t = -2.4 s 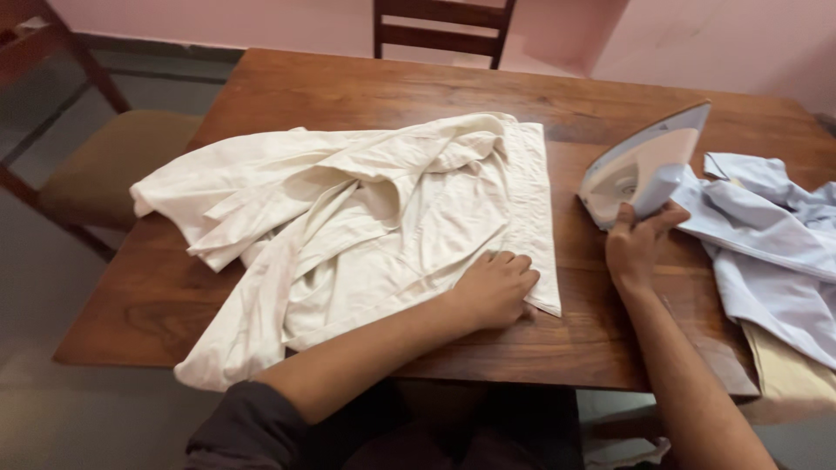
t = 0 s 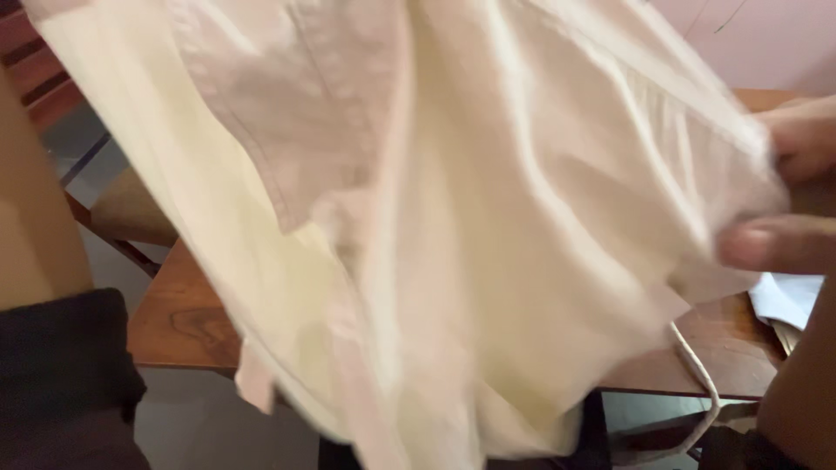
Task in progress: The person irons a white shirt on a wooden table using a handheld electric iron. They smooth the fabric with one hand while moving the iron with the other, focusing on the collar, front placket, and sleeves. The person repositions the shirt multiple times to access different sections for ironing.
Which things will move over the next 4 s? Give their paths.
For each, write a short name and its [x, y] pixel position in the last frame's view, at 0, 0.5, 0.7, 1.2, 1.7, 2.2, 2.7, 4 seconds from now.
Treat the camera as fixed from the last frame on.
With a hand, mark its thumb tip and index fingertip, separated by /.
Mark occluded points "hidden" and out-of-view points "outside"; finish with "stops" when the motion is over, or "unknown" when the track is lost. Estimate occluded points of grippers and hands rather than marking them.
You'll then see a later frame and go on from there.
white long-sleeved shirt: [418, 222] [365, 217] [367, 209] [365, 275] [365, 269] [359, 247] [283, 220] [316, 268]
right hand: [774, 204]/[744, 137] [679, 272]/[638, 231] [641, 185]/[605, 165] [503, 138]/[499, 144] [476, 143]/[468, 145] [518, 204]/[514, 207] [564, 195]/[567, 188] [577, 193]/[565, 182]

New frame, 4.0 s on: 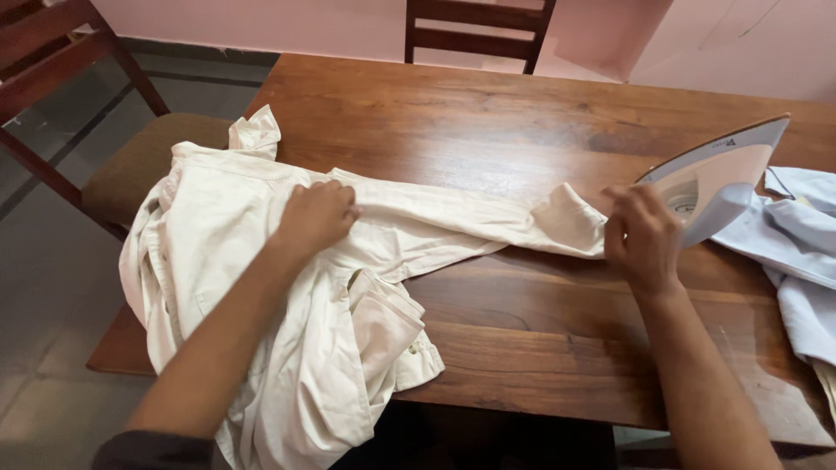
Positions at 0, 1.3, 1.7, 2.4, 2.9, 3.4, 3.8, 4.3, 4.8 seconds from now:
white long-sleeved shirt: [307, 281] [310, 278] [311, 277] [313, 270] [311, 260] [308, 260] [315, 257] [310, 258] [305, 257]
blue and white electric iron: [705, 185] [705, 185] [705, 185] [658, 192] [652, 171] [334, 188] [308, 189] [318, 180] [316, 174]
left hand: [359, 213]/[344, 209] [375, 221]/[345, 191] [380, 214]/[350, 178] [340, 182]/[331, 161] [326, 195]/[301, 174] [327, 206]/[289, 181] [322, 204]/[288, 178] [320, 207]/[295, 182] [320, 208]/[298, 188]
right hand: [611, 210]/[598, 195] [556, 206]/[567, 179] [557, 183]/[571, 162] [664, 208]/[687, 193] [679, 195]/[720, 179] [430, 176]/[443, 150] [364, 174]/[373, 156] [331, 153]/[338, 142] [320, 142]/[332, 132]

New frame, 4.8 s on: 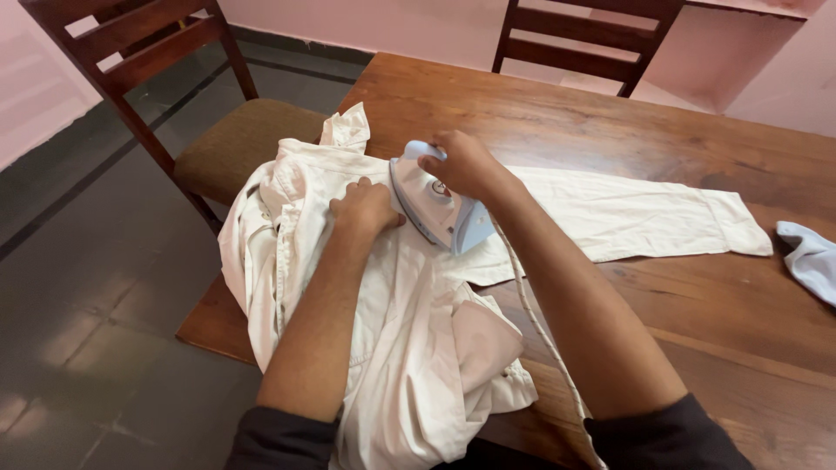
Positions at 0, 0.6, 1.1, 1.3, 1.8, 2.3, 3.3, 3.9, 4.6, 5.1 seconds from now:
blue and white electric iron: [438, 200] [477, 245] [462, 229] [443, 211] [443, 205] [485, 244] [454, 192] [507, 238] [510, 211] [522, 215]
left hand: [404, 223]/[385, 200] [403, 221]/[383, 199] [403, 222]/[383, 200] [401, 221]/[385, 189] [409, 222]/[385, 190] [413, 214]/[393, 184] [432, 227]/[409, 184] [432, 227]/[409, 185] [446, 227]/[439, 187] [455, 233]/[434, 187]
right hand: [422, 161]/[433, 152] [459, 211]/[467, 194] [444, 194]/[454, 178] [425, 174]/[435, 159] [425, 170]/[439, 169] [467, 212]/[476, 204] [442, 156]/[457, 154] [499, 202]/[507, 190] [510, 176]/[514, 154] [518, 186]/[520, 160]

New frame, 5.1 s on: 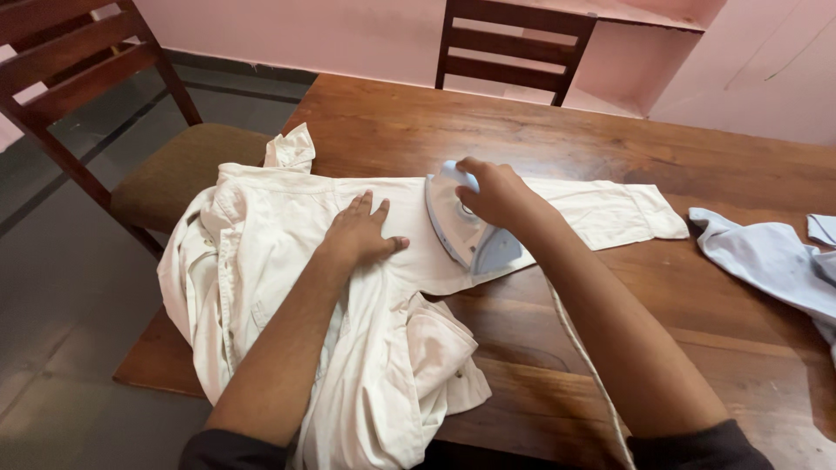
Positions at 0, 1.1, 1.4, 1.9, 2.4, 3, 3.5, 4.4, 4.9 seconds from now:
blue and white electric iron: [468, 219] [480, 204] [514, 228] [529, 233] [533, 215] [552, 225] [558, 216] [592, 202] [605, 223]
right hand: [459, 192]/[459, 167] [472, 172]/[475, 150] [505, 196]/[510, 175] [526, 200]/[531, 178] [530, 182]/[534, 161] [553, 191]/[560, 170] [558, 189]/[557, 165] [595, 173]/[599, 153] [614, 189]/[625, 178]

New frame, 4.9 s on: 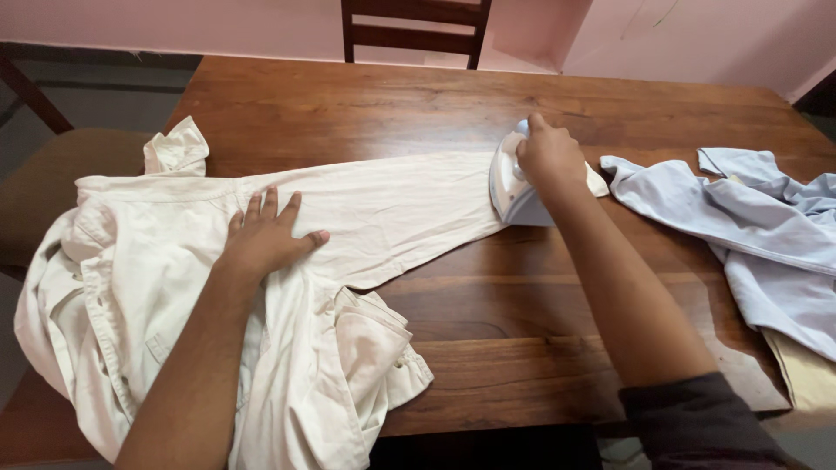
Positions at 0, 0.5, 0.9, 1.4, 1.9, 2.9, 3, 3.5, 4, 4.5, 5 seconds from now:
white long-sleeved shirt: [261, 290] [260, 293] [253, 294] [251, 291] [256, 288] [253, 286] [252, 287] [254, 286] [252, 286] [259, 289] [264, 267]
blue and white electric iron: [522, 178] [523, 163] [575, 168] [578, 164] [589, 177] [588, 153] [587, 159] [605, 213] [602, 183] [585, 169] [578, 173]
right hand: [525, 143]/[534, 130] [529, 135]/[529, 112] [578, 135]/[578, 116] [588, 132]/[594, 111] [599, 140]/[605, 121] [596, 117]/[604, 99] [596, 123]/[604, 105] [613, 183]/[623, 154] [609, 157]/[613, 129] [590, 137]/[598, 111] [588, 144]/[597, 126]

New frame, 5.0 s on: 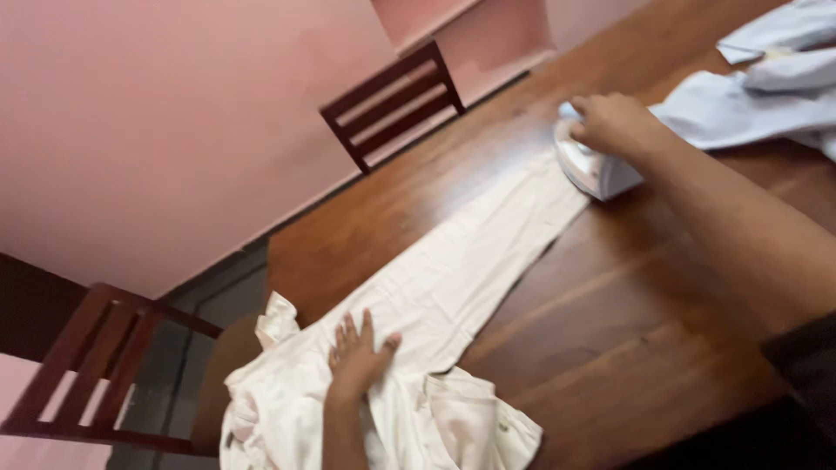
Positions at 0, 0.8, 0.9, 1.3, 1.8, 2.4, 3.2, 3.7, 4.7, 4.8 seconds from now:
white long-sleeved shirt: [366, 385] [367, 391] [364, 389] [363, 389] [363, 388] [366, 394] [373, 385] [377, 381] [382, 388] [382, 387]
blue and white electric iron: [590, 157] [608, 169] [617, 175] [612, 208] [558, 188] [570, 225] [400, 333] [353, 320] [405, 342] [403, 341]
right hand: [581, 129]/[581, 107] [594, 147]/[576, 119] [602, 154]/[583, 124] [602, 190]/[576, 163] [546, 170]/[529, 144] [554, 211]/[531, 186] [376, 318]/[352, 300] [328, 306]/[309, 288] [383, 326]/[360, 304] [381, 327]/[359, 305]

